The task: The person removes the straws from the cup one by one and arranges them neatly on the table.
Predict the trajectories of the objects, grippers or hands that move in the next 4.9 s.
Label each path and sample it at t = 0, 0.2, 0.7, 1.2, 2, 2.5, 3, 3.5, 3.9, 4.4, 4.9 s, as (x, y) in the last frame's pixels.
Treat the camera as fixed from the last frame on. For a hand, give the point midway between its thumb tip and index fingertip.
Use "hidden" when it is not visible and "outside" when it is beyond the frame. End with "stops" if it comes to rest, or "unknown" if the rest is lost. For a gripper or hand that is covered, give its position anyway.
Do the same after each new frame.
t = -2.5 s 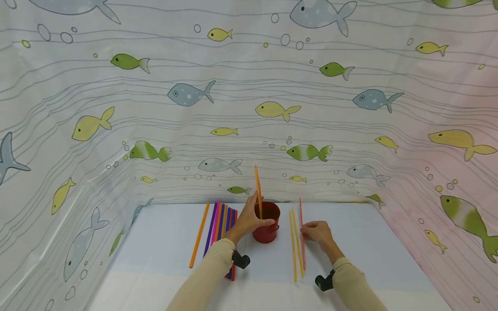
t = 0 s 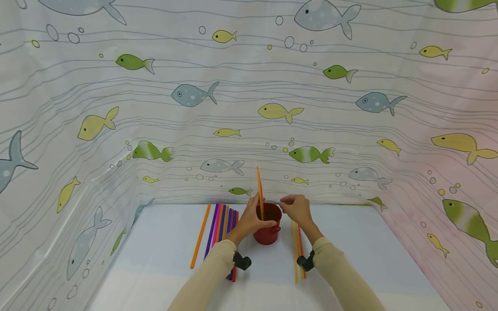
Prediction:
yellow straw: (261, 201) (261, 201) (261, 201) (261, 202) (263, 202) (264, 202) (268, 199) (281, 184) (295, 179) (304, 198) (305, 220)
right hand: (276, 203) (269, 202) (260, 203) (259, 204) (258, 204) (259, 204) (264, 199) (277, 180) (291, 176) (298, 199) (301, 218)

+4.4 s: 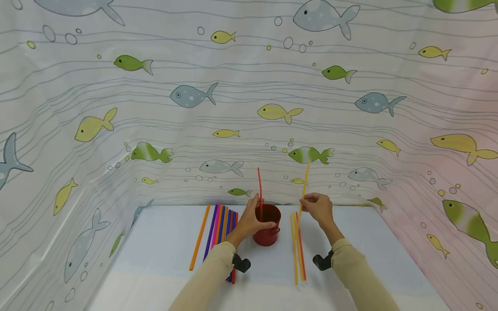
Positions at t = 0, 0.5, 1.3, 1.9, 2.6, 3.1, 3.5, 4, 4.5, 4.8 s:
yellow straw: (303, 199) (305, 221) (305, 238) (304, 244) stops
right hand: (298, 200) (301, 220) (301, 235) (300, 239) (301, 239) (299, 226) (290, 211) (270, 201) (259, 206) (257, 207)

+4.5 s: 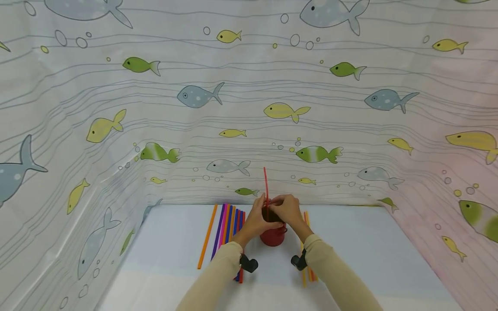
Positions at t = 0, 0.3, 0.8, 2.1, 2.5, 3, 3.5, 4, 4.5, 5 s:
red bendy straw: (268, 201) (268, 201) (268, 201) (275, 201) (284, 192) (296, 183) (310, 182) (315, 211) (318, 230) (318, 240)
right hand: (266, 205) (264, 207) (264, 206) (269, 201) (280, 194) (292, 183) (306, 184) (312, 208) (314, 228) (314, 238)

